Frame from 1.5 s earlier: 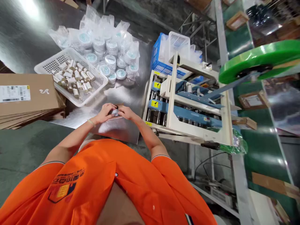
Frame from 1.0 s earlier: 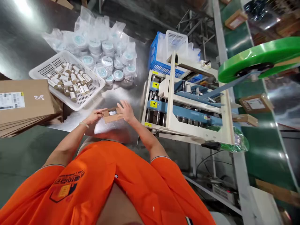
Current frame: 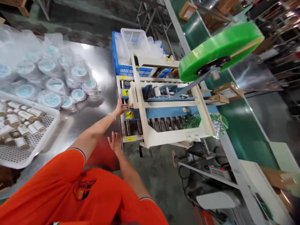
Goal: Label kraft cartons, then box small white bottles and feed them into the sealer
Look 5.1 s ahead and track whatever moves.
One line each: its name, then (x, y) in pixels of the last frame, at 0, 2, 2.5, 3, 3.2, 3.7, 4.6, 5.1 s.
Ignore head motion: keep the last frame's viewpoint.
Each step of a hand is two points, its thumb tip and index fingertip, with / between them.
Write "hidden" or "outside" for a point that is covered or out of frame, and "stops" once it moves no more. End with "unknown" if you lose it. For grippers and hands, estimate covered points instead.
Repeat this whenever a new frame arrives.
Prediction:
small kraft carton: hidden (86, 143) (83, 149) (82, 150) (82, 147) (73, 145) (81, 144) (85, 142)
bagged jar with blue label: (51, 100) (51, 100) (51, 100) (51, 100) (51, 100) (51, 100) (60, 110) (75, 149)
right hand: (109, 137)/(111, 133) (90, 144)/(93, 135) (89, 165)/(86, 164) (78, 164)/(69, 163) (76, 161)/(75, 145) (76, 151)/(76, 148) (69, 121)/(64, 112) (67, 146)/(68, 144)

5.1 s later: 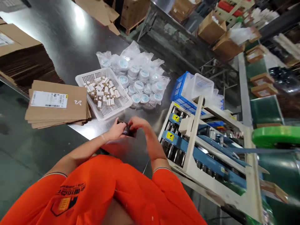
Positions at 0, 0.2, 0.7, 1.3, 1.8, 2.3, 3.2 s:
small white bottle: hidden hidden (123, 101) (133, 133) hidden hidden hidden
left hand: (126, 134)/(128, 128) (126, 135)/(129, 133) (126, 134)/(125, 133) (129, 139)/(128, 138) (124, 132)/(123, 125) (126, 130)/(125, 125) unknown
right hand: (126, 125)/(125, 123) (108, 103)/(110, 99) (125, 103)/(124, 99) (137, 130)/(135, 129) (129, 139)/(129, 139) (129, 136)/(129, 128) (142, 138)/(144, 137)

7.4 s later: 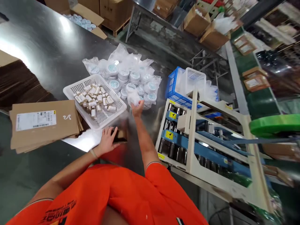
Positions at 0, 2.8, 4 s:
small kraft carton: (119, 135) (135, 141) hidden
right hand: (131, 103)/(132, 101) (135, 144)/(134, 137) (145, 142)/(146, 141)

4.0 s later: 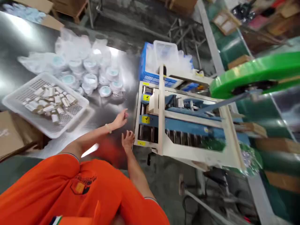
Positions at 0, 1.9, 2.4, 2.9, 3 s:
small kraft carton: (9, 136) (104, 131) (102, 140) (102, 136) (104, 135)
left hand: (126, 119)/(127, 109) (92, 138)/(89, 140) (104, 132)/(103, 134) (91, 147)/(88, 146) (95, 147)/(91, 146)
right hand: (123, 133)/(125, 132) (106, 133)/(102, 128) (101, 154)/(99, 156) (97, 145)/(94, 144) (100, 136)/(101, 129)

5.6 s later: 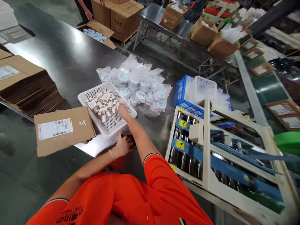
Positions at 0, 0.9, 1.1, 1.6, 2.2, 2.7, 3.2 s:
small kraft carton: (128, 141) (137, 146) (138, 146) (136, 147) (135, 147) (150, 135) hidden
left hand: (131, 148)/(131, 146) (138, 155)/(135, 153) (139, 155)/(136, 153) (140, 153)/(138, 145) (138, 145)/(134, 142) (149, 142)/(147, 130) (187, 143)/(192, 130)

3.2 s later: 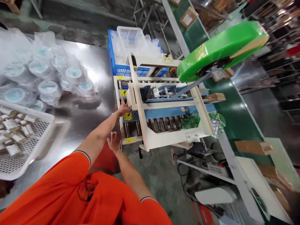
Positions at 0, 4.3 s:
bagged jar with blue label: (48, 89) (68, 82)
left hand: (133, 110)/(132, 95) (65, 164)/(61, 145)
right hand: (108, 137)/(110, 133) (67, 79)/(72, 76)

